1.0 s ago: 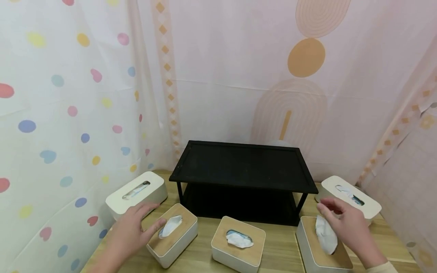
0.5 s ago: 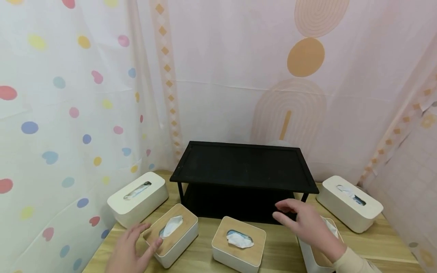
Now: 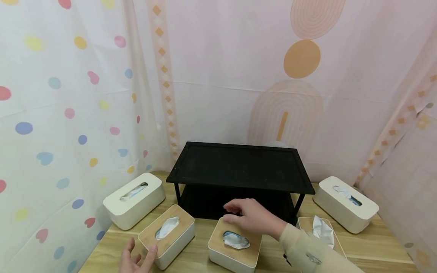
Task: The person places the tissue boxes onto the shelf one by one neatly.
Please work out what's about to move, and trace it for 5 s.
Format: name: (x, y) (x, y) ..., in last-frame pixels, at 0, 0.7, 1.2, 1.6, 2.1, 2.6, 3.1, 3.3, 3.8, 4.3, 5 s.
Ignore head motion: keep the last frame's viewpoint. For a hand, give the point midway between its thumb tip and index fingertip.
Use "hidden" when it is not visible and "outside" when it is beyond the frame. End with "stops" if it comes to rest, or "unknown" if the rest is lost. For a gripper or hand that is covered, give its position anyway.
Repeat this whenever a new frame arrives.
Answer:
white tissue box with wooden lid: (167, 236) (167, 235) (170, 236) (179, 233) (184, 227) (199, 211) (197, 203) (196, 202) (196, 202) (196, 200) (196, 198)
left hand: (133, 240) (142, 244) (146, 242) (151, 237) (158, 228) (176, 208) (173, 201) (171, 202) (172, 213) (172, 211) (171, 206)
right hand: (213, 211) (179, 214) (180, 219) (187, 226) (197, 227) (209, 214) (204, 206) (207, 204) (205, 213) (203, 213) (202, 209)

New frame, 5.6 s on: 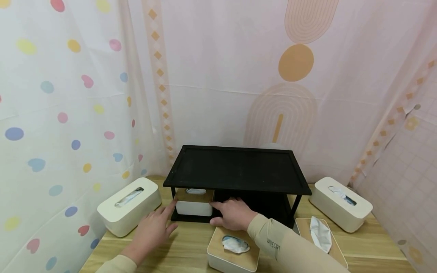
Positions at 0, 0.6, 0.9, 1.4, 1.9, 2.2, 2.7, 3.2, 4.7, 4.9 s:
white tissue box with wooden lid: (234, 249) (234, 249) (234, 249) (234, 248) (233, 243) (232, 239) (234, 223) (233, 214) stops
left hand: (169, 211) (169, 213) (181, 225) (203, 245) (203, 244) (204, 240) (207, 226) (208, 219) (206, 231) (206, 229)
right hand: (201, 211) (210, 212) (232, 216) (253, 244) (244, 240) (241, 235) (239, 215) (238, 208) (239, 222) (239, 223)

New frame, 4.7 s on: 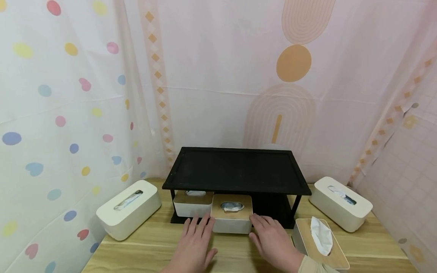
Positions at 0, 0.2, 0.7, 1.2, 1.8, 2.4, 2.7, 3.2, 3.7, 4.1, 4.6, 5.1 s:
white tissue box with wooden lid: (231, 213) (231, 213) (232, 209) (232, 206) stops
white tissue box with wooden lid: (320, 244) (320, 244) (320, 244) (320, 244) (320, 244) (320, 244) (320, 244) (320, 244) (315, 247) (296, 252) (294, 251) (286, 244)
left hand: (206, 233) (206, 232) (206, 223) (207, 217) (206, 216) (210, 222) (218, 235) (237, 255) (241, 258) (250, 259) (258, 262) (253, 252)
right hand: (239, 223) (239, 224) (240, 221) (239, 216) (239, 216) (242, 215) (266, 210) (320, 219) (302, 217) (273, 221) unknown

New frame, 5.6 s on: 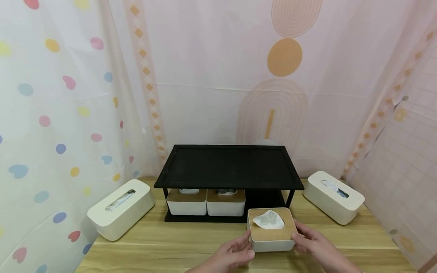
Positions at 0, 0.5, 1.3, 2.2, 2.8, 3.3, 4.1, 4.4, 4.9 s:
white tissue box with wooden lid: (272, 229) (270, 217) (267, 211) (268, 210) (266, 205) (265, 203) stops
left hand: (242, 238) (242, 226) (238, 228) (240, 230) (239, 220) (239, 216) (239, 216) (239, 216) (234, 222)
right hand: (280, 223) (276, 216) (278, 219) (277, 224) (275, 215) (273, 212) (272, 212) (271, 212) (261, 218)

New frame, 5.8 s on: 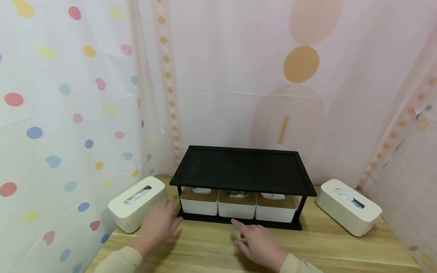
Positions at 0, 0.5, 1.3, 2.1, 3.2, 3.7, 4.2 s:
long cream tissue box: (138, 202) (139, 202) (140, 211) (155, 238) (205, 242) stops
left hand: (170, 206) (145, 192) (138, 200) (157, 231) (167, 235) stops
right hand: (223, 230) (218, 231) (218, 233) (214, 236) (231, 237) (227, 234) (228, 234)

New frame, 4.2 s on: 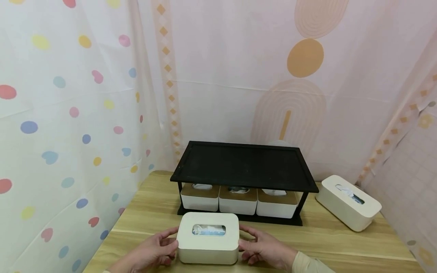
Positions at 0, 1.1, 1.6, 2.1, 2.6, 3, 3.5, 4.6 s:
long cream tissue box: (208, 237) (209, 237) (209, 237) (209, 231) (210, 217) (211, 208) (209, 197) (207, 177)
left hand: (170, 233) (171, 233) (170, 232) (169, 228) (169, 215) (167, 205) (165, 194) (167, 177)
right hand: (229, 230) (229, 229) (229, 229) (231, 223) (236, 208) (236, 200) (235, 190) (228, 179)

